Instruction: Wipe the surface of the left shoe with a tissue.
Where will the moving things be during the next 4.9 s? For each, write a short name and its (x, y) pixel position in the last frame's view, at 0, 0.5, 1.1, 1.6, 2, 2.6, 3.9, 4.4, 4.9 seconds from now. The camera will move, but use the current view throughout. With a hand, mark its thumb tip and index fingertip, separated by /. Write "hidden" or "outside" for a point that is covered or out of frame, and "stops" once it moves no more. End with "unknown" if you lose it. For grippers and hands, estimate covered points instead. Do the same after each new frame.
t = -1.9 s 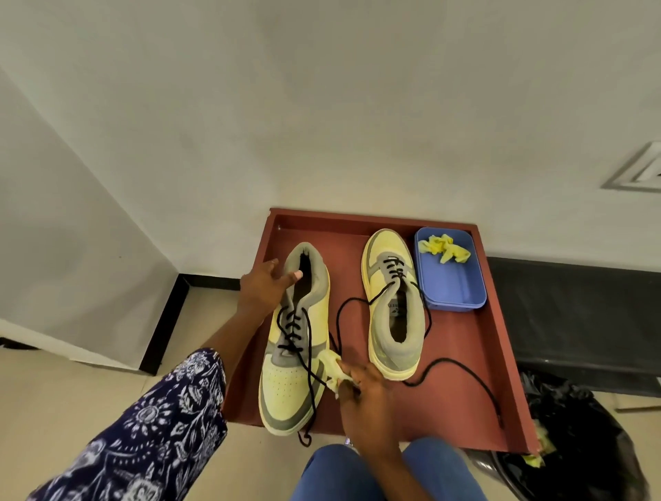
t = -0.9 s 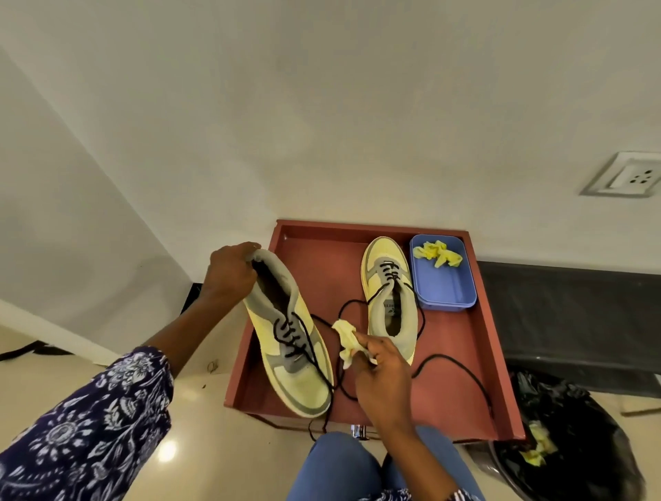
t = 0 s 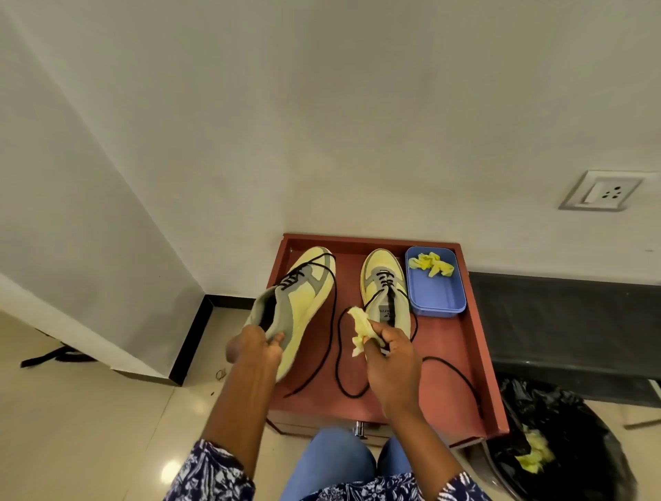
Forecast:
yellow and grey sneaker: (293, 302) (299, 319) (300, 327) (301, 325) (300, 324) (304, 323) (310, 320) (311, 325) (319, 323)
crumpled yellow tissue: (362, 329) (361, 343) (336, 349) (317, 315) (319, 282) (323, 330) (333, 332) (331, 376) (337, 380)
black shoelace: (293, 277) (303, 298) (314, 297) stops
left hand: (269, 324)/(266, 327) (298, 362)/(289, 366) (287, 324)/(278, 314) (289, 314)/(292, 303) (292, 317)/(279, 309) (292, 311)/(286, 311) (296, 310)/(292, 310) (300, 349)/(297, 342) (311, 350)/(308, 345)
right hand: (368, 337)/(365, 318) (365, 350)/(362, 333) (338, 354)/(332, 339) (319, 318)/(317, 307) (324, 285)/(320, 282) (324, 340)/(321, 329) (335, 346)/(327, 344) (327, 381)/(322, 373) (328, 390)/(327, 381)

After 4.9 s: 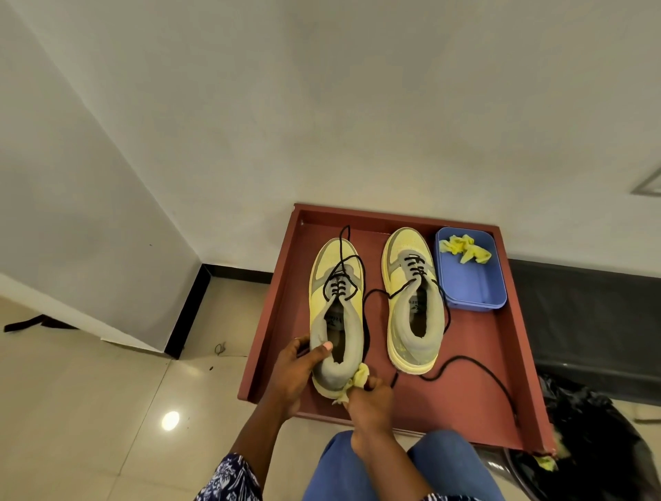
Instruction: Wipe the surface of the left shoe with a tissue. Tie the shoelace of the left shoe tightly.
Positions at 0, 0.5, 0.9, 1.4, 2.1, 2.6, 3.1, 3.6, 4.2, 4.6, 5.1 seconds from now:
crumpled yellow tissue: (357, 380) (343, 388) (343, 382) (377, 363) (425, 321) (473, 297) (475, 278) (462, 289) stops
left hand: (330, 347)/(325, 338) (328, 346)/(328, 339) (328, 346)/(330, 338) (326, 331)/(320, 328) (419, 321)/(419, 320) (462, 302)/(468, 299) (474, 290)/(480, 271) (436, 276)/(438, 268) (331, 289)/(331, 299) (330, 283)/(338, 285) (325, 251)/(343, 259)
right hand: (347, 391)/(345, 380) (328, 397)/(335, 376) (327, 383)/(334, 371) (366, 372)/(372, 362) (427, 334)/(423, 316) (475, 308)/(478, 297) (498, 283)/(492, 266) (468, 280)/(466, 266) (357, 291)/(353, 301) (351, 289)/(350, 291) (362, 275)/(353, 280)

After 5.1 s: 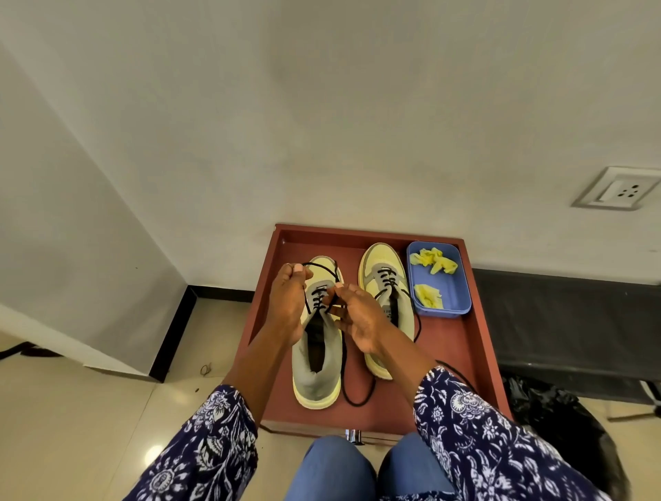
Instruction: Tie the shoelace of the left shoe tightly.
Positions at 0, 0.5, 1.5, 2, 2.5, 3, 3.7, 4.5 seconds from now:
black shoelace: (320, 293) (322, 298) (323, 297) (325, 293) (325, 276) (321, 257) (320, 226) (323, 214)
left hand: (300, 266)/(316, 273) (302, 262)/(316, 272) (309, 234)/(322, 241) (309, 224)/(322, 232) (316, 201)/(334, 209) (313, 153)/(332, 158) (307, 67)/(331, 73) outside
right hand: (335, 287)/(326, 291) (332, 282)/(330, 285) (337, 262)/(330, 269) (343, 233)/(333, 238) (339, 190)/(328, 195) (336, 133)/(318, 148) (328, 34)/(314, 64) outside

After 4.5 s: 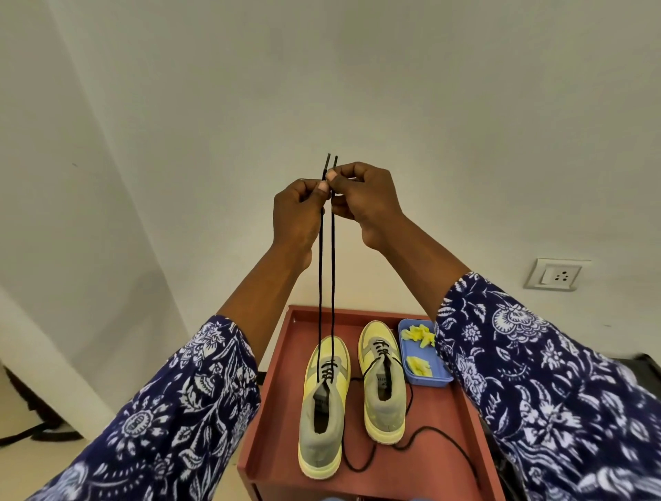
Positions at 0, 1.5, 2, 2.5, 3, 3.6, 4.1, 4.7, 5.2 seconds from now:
black shoelace: (326, 289) (333, 290) (329, 304) (327, 364) (326, 369) (327, 370) (327, 368) (329, 365) (326, 361)
left hand: (324, 183)/(333, 185) (331, 179)/(337, 181) (332, 206)/(337, 210) (306, 293)/(308, 293) (293, 351)/(289, 350) (316, 373)/(315, 390) (318, 369)/(323, 374) (324, 367)/(329, 371) (328, 375)/(330, 385)
right hand: (330, 174)/(326, 177) (333, 174)/(331, 174) (334, 203)/(332, 203) (354, 287)/(352, 286) (352, 355)/(359, 338) (344, 377)/(345, 384) (342, 364)/(339, 370) (332, 357)/(332, 365) (326, 361)/(320, 362)

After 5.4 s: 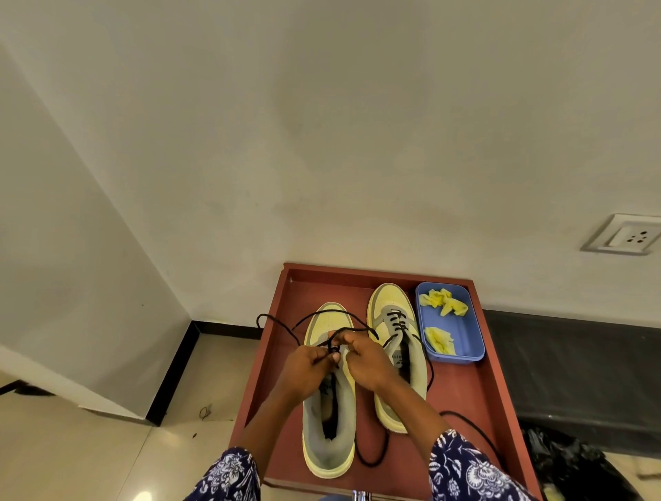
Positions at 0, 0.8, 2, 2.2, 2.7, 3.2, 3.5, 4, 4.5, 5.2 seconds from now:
left hand: (337, 353)/(336, 374) (332, 361)/(333, 359) (320, 351)/(333, 340) (319, 354)/(329, 347) (321, 357)/(329, 352) (318, 360)/(326, 359) (320, 365)/(326, 364) (322, 361)/(330, 361) (322, 363)/(329, 363) (323, 362)/(320, 362)
right hand: (350, 354)/(331, 343) (330, 378)/(347, 395) (339, 353)/(322, 331) (337, 346)/(324, 335) (331, 355)/(328, 342) (337, 345)/(329, 343) (339, 350)/(330, 344) (357, 339)/(352, 324) (409, 295)/(414, 291) (392, 315)/(392, 336)

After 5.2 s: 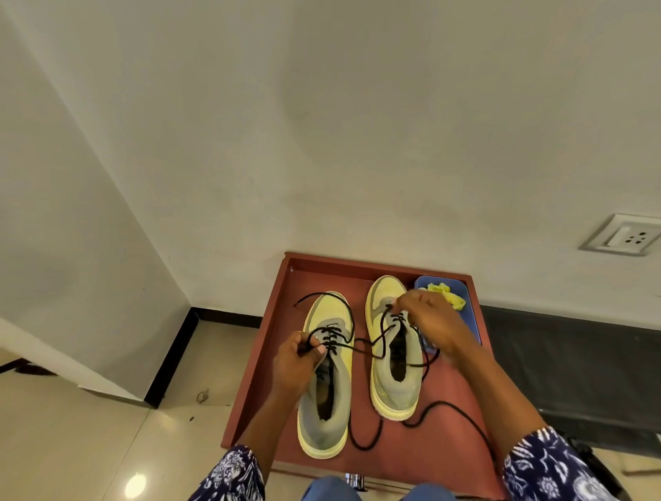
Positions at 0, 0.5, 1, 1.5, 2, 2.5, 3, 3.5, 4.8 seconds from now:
left hand: (321, 349)/(318, 348) (316, 339)/(307, 333) (312, 340)/(312, 338) (303, 349)/(302, 345) (314, 349)/(321, 343) (316, 342)/(320, 340) (312, 347)/(314, 349) (319, 350)/(316, 359) (318, 334)/(324, 335)
right hand: (391, 304)/(391, 324) (335, 348)/(327, 339) (344, 348)/(343, 349) (353, 354)/(350, 356) (343, 350)/(336, 345) (346, 346)/(343, 339) (348, 348)/(343, 342) (348, 364)/(352, 365) (338, 332)/(329, 332)

